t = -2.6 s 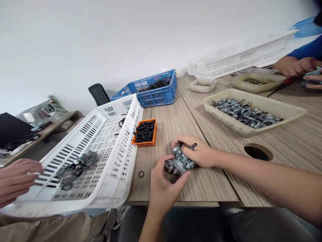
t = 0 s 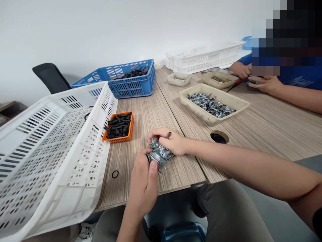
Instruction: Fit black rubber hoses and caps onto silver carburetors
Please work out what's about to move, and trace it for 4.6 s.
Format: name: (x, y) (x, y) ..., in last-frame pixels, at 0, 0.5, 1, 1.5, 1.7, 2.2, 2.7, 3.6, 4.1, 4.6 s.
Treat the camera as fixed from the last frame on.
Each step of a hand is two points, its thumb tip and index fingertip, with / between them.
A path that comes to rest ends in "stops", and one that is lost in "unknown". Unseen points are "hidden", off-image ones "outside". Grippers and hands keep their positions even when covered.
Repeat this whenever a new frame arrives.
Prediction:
silver carburetor with bent metal tube: (159, 153) (164, 153) (163, 153) (158, 153) (156, 156) (149, 156) (148, 157) (148, 153) (145, 145) (144, 147)
left hand: (153, 160)/(153, 151) (161, 166)/(159, 149) (163, 164)/(160, 151) (169, 168)/(153, 147) (166, 161)/(148, 142) (158, 159)/(143, 146) (161, 160)/(144, 147) (153, 155)/(141, 142) unknown
right hand: (159, 143)/(151, 146) (162, 142)/(154, 146) (162, 142)/(155, 146) (155, 138)/(152, 142) (156, 139)/(149, 139) (162, 150)/(158, 143) (158, 151)/(160, 144) (147, 141)/(157, 139) (150, 136)/(159, 133) (151, 134)/(159, 134)

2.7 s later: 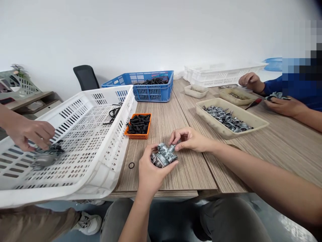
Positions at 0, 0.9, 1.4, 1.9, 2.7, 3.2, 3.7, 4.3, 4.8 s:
silver carburetor with bent metal tube: (164, 155) (164, 152) (162, 145) (161, 146) (162, 148) (163, 149) (163, 147) (162, 149) (164, 152)
left hand: (176, 161)/(161, 147) (167, 155)/(159, 141) unknown
right hand: (175, 151)/(177, 146) (166, 140)/(172, 141) (169, 137)/(174, 137) (169, 135)/(174, 137) (173, 147)/(176, 142) (169, 145)/(175, 141) (170, 138)/(172, 140) (172, 149)/(166, 140) (174, 151)/(172, 143)

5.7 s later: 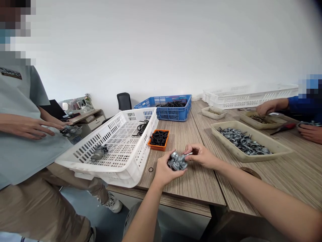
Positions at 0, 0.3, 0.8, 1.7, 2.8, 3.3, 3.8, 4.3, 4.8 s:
left hand: (186, 170)/(176, 151) (179, 166)/(172, 147) (182, 164)/(171, 147) (183, 167)/(173, 148) (180, 165)/(171, 147) (184, 164)/(172, 149) (188, 166)/(175, 151) (187, 165)/(175, 152) (186, 164)/(175, 153)
right hand: (184, 159)/(187, 156) (182, 156)/(188, 155) (180, 153)/(184, 153) (184, 158)/(184, 154) (182, 155)/(184, 153) (182, 155)/(183, 151) (183, 155)/(185, 156) (186, 155)/(188, 158) (193, 144)/(191, 150)

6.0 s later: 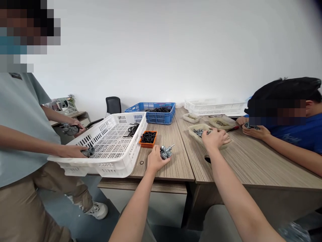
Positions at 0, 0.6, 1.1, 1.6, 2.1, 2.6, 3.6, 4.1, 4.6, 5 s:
short black rubber hose: hidden hidden hidden hidden (154, 128) (179, 141) (182, 143) (179, 144) stops
right hand: (208, 132)/(212, 130) (204, 136)/(214, 133) (146, 138)/(150, 135) (143, 140)/(147, 138) (153, 131)/(152, 130) (177, 138)/(178, 138) (177, 142)/(179, 142) (178, 143)/(179, 139) stops

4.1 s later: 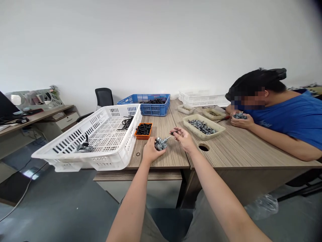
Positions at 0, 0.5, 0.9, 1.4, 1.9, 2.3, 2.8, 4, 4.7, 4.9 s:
silver carburetor with bent metal tube: (160, 144) (159, 143) (159, 144) (159, 144) (160, 145) (161, 145) (162, 146) (167, 150) stops
short black rubber hose: (175, 134) (173, 134) (173, 134) (171, 136) (171, 139) (170, 141) (172, 140) (176, 147) stops
left hand: (165, 148)/(159, 141) (164, 148)/(158, 141) (164, 148)/(158, 141) (164, 148)/(158, 141) (164, 150)/(159, 141) (168, 150)/(159, 142) (169, 151)/(161, 142) (171, 155)/(167, 140) stops
right hand: (174, 133)/(175, 129) (173, 134)/(172, 132) (173, 134)/(174, 131) (171, 136)/(172, 135) (170, 138)/(170, 136) (169, 141)/(168, 138) (175, 134)/(170, 139) (175, 148)/(176, 149) (173, 147)/(174, 148) (172, 148)/(174, 148)

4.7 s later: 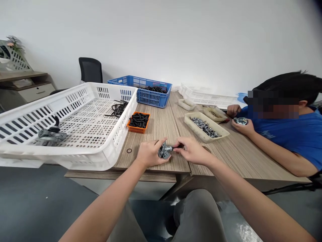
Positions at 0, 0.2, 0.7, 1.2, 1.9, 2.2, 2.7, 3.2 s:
silver carburetor with bent metal tube: (165, 151) (164, 151) (164, 150) (165, 147) (165, 146) (165, 146) (165, 146) (162, 142)
left hand: (170, 156)/(166, 139) (169, 156)/(166, 139) (171, 157)/(165, 140) (171, 155)/(163, 141) (161, 145)/(164, 145) (162, 146)/(165, 147) (163, 147)/(164, 140) (165, 150)/(159, 139)
right hand: (174, 149)/(176, 150) (173, 149)/(175, 150) (175, 150)/(174, 144) (174, 147)/(173, 142) (175, 149)/(174, 147) (174, 150)/(174, 149) (172, 145)/(171, 144) (172, 144)/(171, 142)

